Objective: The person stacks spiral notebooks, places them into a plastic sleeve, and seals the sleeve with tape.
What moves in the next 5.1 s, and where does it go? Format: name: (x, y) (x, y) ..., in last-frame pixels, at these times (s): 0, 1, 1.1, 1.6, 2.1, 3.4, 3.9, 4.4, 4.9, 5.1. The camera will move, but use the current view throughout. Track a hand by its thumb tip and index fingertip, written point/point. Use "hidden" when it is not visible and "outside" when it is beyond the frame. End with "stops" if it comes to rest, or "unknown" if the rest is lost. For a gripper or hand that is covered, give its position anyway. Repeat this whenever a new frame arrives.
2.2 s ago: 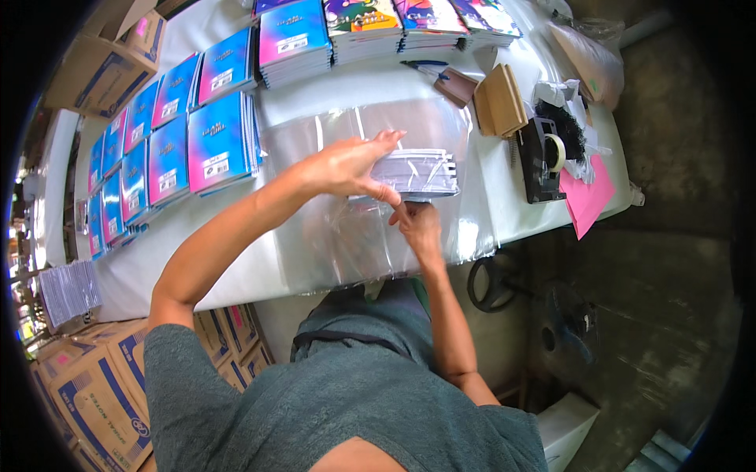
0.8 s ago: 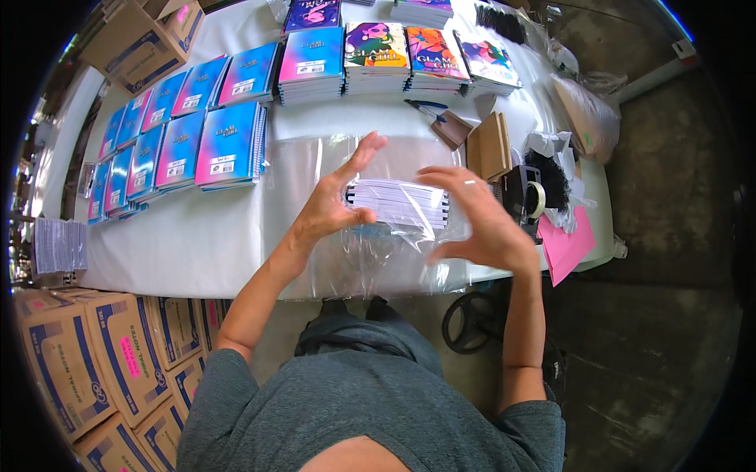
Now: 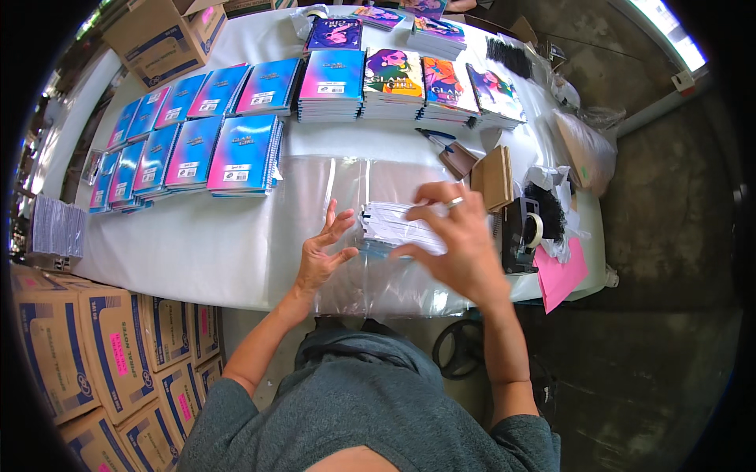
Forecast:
left hand: (358, 254)/(353, 219) (366, 250)/(387, 227) (367, 250)/(385, 225) (364, 250)/(384, 223) (368, 247)/(396, 224) (383, 244)/(394, 225) (394, 222)/(406, 193) (393, 218)/(402, 211) (373, 250)/(416, 219) (377, 246)/(415, 229)
right hand: (412, 240)/(420, 212) (424, 235)/(439, 211) (414, 253)/(431, 227) (414, 259)/(432, 257) (446, 176)/(442, 172) (427, 253)/(429, 238) (427, 229)/(436, 213) (430, 229)/(423, 216) (441, 237)/(423, 222) (436, 257)/(431, 247)

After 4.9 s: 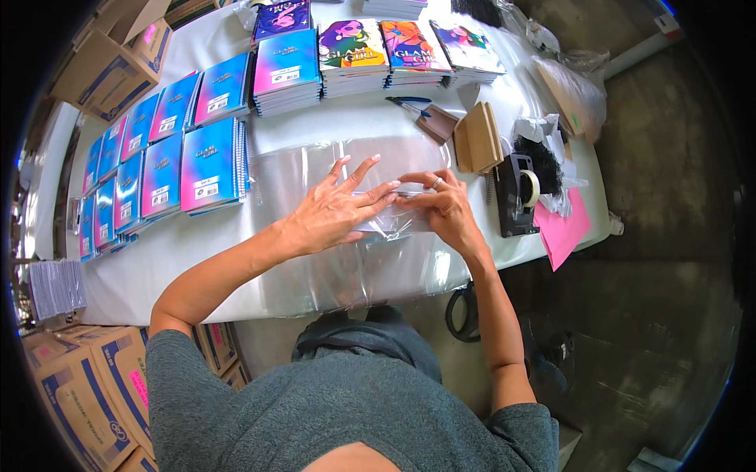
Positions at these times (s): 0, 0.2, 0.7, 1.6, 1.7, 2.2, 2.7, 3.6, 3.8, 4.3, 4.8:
plastic-wrapped bundle of purple notebooks: (396, 212) (394, 214) (396, 213) (406, 213) (407, 212) (403, 213) (397, 212) (202, 254) (82, 274) hidden hidden
left hand: (357, 242)/(395, 201) (360, 236)/(396, 213) (364, 231)/(399, 225) (370, 233)/(392, 182) (367, 233)/(389, 183) (372, 232)/(386, 166) (381, 235)/(391, 173) (176, 326)/(187, 294) (176, 359)/(176, 342) (159, 384)/(156, 380) (159, 377)/(156, 371)
right hand: (426, 216)/(404, 203) (425, 238)/(417, 229) (397, 247)/(386, 253) (535, 218)/(533, 220) (528, 218)/(524, 220) (513, 239)/(516, 244) (383, 236)/(388, 244) (243, 214)/(237, 217) (102, 231)/(105, 232) unknown

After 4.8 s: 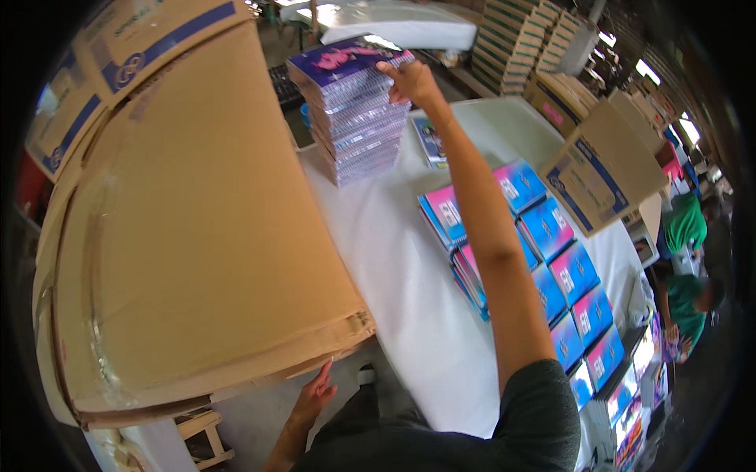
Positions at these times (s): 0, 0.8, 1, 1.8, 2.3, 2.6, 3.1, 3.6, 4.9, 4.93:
blue-pink spiral notebook: (449, 212) (468, 208) (459, 225) (435, 362) (435, 362) hidden hidden hidden hidden hidden
blue-pink spiral notebook: (504, 257) (504, 257) (504, 257) (495, 261) (470, 357) (445, 369) (553, 398) (553, 398) hidden hidden
blue-pink spiral notebook: (534, 304) (534, 304) (534, 304) (537, 302) (574, 350) (488, 371) (525, 389) (525, 389) hidden hidden
blue-pink spiral notebook: (557, 353) (557, 353) (557, 353) (557, 353) (557, 353) (557, 353) (568, 349) (548, 347) (468, 378) (468, 378)
blue-pink spiral notebook: (568, 399) (568, 399) (568, 399) (568, 399) (568, 399) (568, 399) (568, 399) (564, 399) (493, 367) (493, 367)
blue-pink spiral notebook: (606, 358) (606, 358) (606, 358) (606, 358) (606, 358) (606, 358) (606, 358) (606, 358) (588, 293) (583, 289)
left hand: (336, 390)/(327, 364) (421, 373)/(440, 355) (455, 338)/(478, 323) (492, 291)/(504, 260) (423, 353)/(445, 365) (403, 346)/(429, 346) (539, 367)/(565, 369) (528, 357)/(530, 344) (601, 314)/(615, 318) (599, 312)/(610, 315)
right hand: (382, 74)/(397, 91) (452, 230)/(449, 225) (447, 266)/(447, 256) (526, 318)/(545, 325) (571, 364)/(578, 365) (492, 380)/(503, 379) (544, 368)/(564, 375) (564, 410)/(571, 419) (600, 335)/(607, 334) (605, 339)/(611, 338)

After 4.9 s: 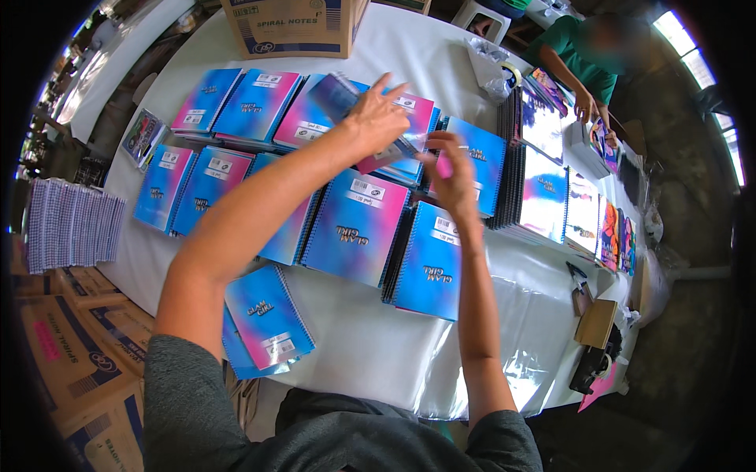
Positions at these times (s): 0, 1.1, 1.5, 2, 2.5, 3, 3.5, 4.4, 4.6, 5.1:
blue-pink spiral notebook: (411, 124) (251, 322) (247, 317) (247, 317) hidden hidden hidden hidden hidden hidden
blue-pink spiral notebook: (307, 118) (307, 118) (320, 105) (171, 138) (196, 343) (216, 321) hidden hidden hidden hidden
blue-pink spiral notebook: (256, 105) (256, 105) (256, 105) (263, 104) (292, 84) (223, 324) (260, 333) hidden hidden hidden
stack of blue-pink spiral notebooks: hidden hidden hidden hidden hidden hidden hidden (264, 328) (261, 330) (242, 345)
left hand: (382, 131)/(411, 119) (246, 311)/(216, 284) (324, 136)/(348, 100) (178, 154)/(181, 128) (175, 343)/(182, 328) (206, 312)/(220, 295) (247, 320)/(214, 300) (234, 323)/(216, 295) (230, 326)/(213, 296) (218, 339)/(217, 302)
right hand: (431, 153)/(441, 144) (336, 214)/(349, 207) (345, 139)/(362, 137) (282, 90)/(306, 94) (300, 78)/(312, 76) (211, 294)/(199, 300) (222, 108)/(241, 96) (301, 277)/(309, 284) (280, 294)/(294, 300) (250, 352)/(269, 320)

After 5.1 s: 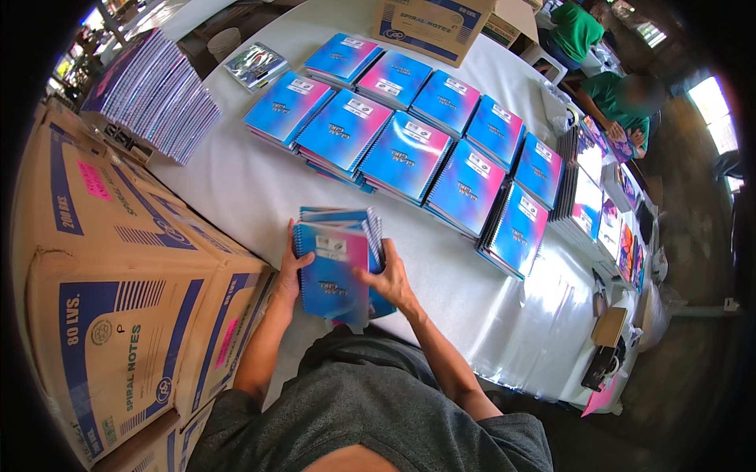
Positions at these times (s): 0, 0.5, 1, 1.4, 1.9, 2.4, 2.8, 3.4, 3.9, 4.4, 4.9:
stack of blue-pink spiral notebooks: (337, 269) (402, 254) (417, 254) (417, 260) (419, 260) (419, 259) (421, 256) (410, 254) (479, 321) (546, 324) (538, 323)
left hand: (314, 257)/(310, 228) (380, 283)/(371, 218) (395, 277)/(384, 215) (378, 226)/(396, 211) (371, 237)/(394, 213) (370, 249)/(387, 204) (377, 274)/(384, 221) (361, 261)/(371, 232) (468, 310)/(463, 287) (549, 309)/(539, 310) (538, 309)/(527, 304)
right hand: (354, 271)/(374, 248) (410, 286)/(430, 246) (419, 288)/(439, 250) stops

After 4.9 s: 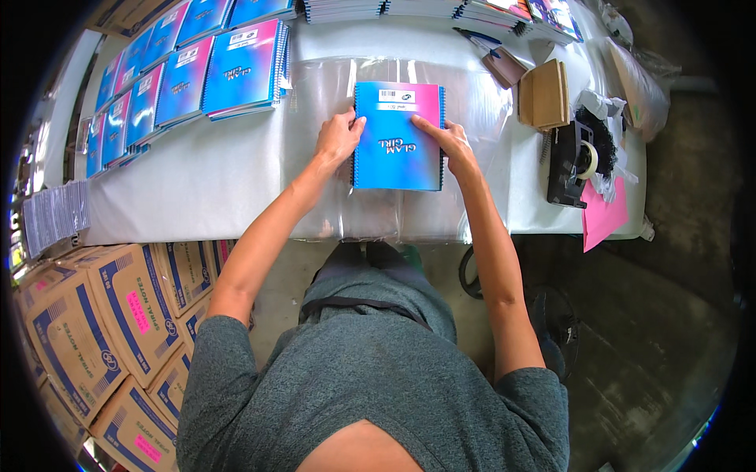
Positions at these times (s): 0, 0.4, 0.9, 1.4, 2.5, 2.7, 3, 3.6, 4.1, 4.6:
clear plastic wrapping sheet: (396, 201) (396, 201) (399, 157) (399, 151) (420, 144) (420, 144) (413, 143) (400, 153) (396, 151) (387, 150)
left hand: (366, 119)/(358, 122) (309, 149)/(308, 125) unknown
right hand: (417, 119)/(430, 127) (500, 183)/(516, 195) (510, 192)/(516, 191) (414, 180)/(418, 170) (529, 138)/(528, 98) (481, 99)/(473, 61) (420, 70)/(424, 66) (436, 82)/(428, 76) (408, 171)/(398, 150) (409, 173)/(399, 150)

